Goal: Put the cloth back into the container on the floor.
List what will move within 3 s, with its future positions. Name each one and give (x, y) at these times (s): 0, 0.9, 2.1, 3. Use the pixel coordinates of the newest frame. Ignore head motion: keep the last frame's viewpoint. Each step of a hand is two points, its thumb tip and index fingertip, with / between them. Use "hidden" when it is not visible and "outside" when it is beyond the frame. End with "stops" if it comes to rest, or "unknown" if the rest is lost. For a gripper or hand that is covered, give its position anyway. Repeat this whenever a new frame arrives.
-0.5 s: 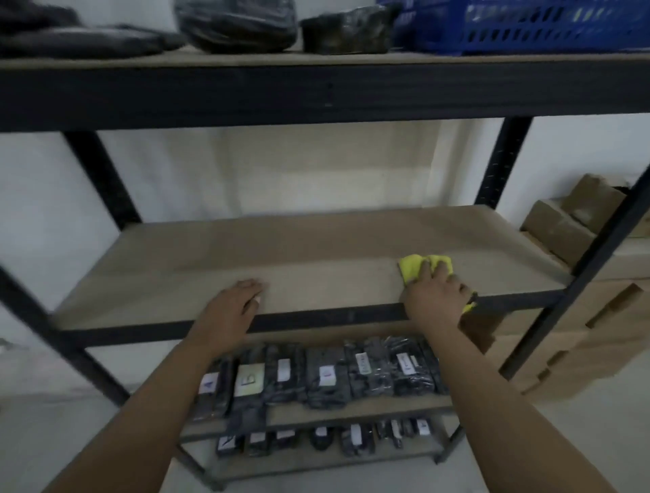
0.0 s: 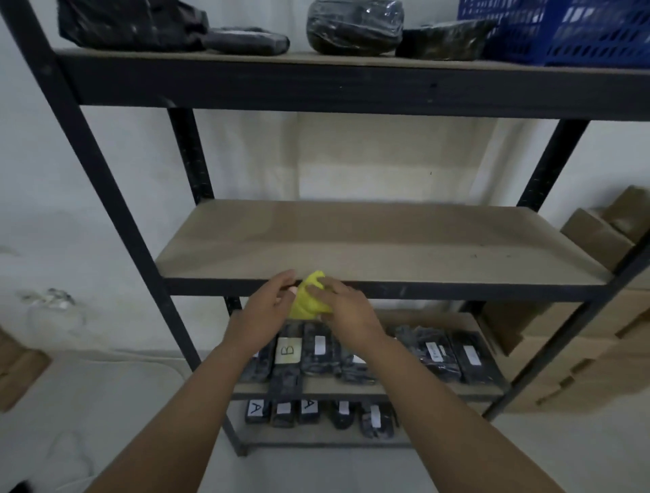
yellow cloth: (309, 297) (579, 486) outside outside
left hand: (295, 286)/(298, 267) outside/(554, 470) outside outside
right hand: (322, 315)/(309, 282) (606, 479)/(597, 471) outside outside

